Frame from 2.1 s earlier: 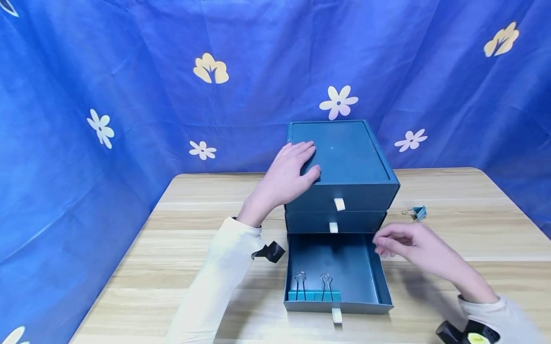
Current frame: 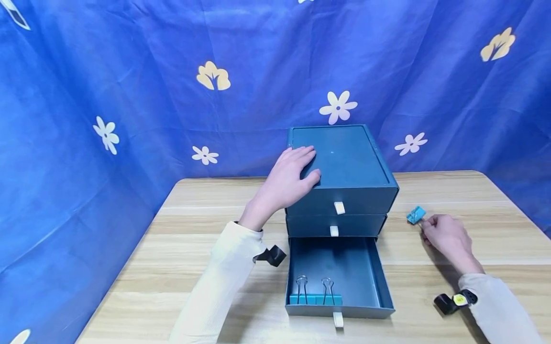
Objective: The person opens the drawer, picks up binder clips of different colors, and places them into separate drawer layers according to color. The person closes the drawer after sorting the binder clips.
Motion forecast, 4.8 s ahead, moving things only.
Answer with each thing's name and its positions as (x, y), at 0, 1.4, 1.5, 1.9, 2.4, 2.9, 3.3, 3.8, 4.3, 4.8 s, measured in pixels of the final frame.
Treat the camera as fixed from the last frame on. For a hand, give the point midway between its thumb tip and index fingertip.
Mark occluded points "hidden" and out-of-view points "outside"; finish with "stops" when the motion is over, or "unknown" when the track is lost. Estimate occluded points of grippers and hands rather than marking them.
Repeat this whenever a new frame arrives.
teal binder clip: (417, 216) (398, 233) (397, 234) (389, 244) (368, 266) (352, 293) (349, 292) (348, 293) (348, 296) (349, 289)
right hand: (412, 228) (395, 223) (393, 225) (384, 232) (359, 255) (339, 281) (334, 275) (330, 279) (331, 287) (343, 286)

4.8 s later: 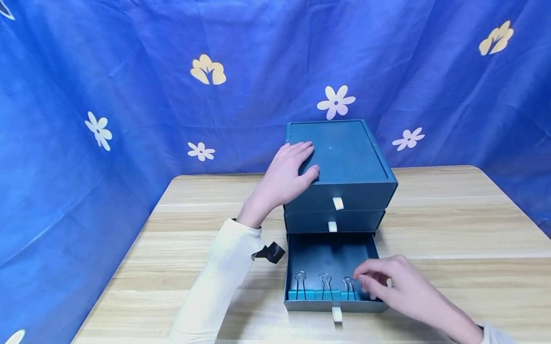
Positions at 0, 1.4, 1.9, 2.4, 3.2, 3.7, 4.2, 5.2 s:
dark blue drawer with white pull tab: (336, 278) (336, 277) (336, 276) (338, 267) (334, 256) (332, 252) (333, 249) (332, 244)
right hand: (341, 282) (307, 321) (309, 317) (313, 297) (309, 275) (308, 269) (309, 262) (308, 252)

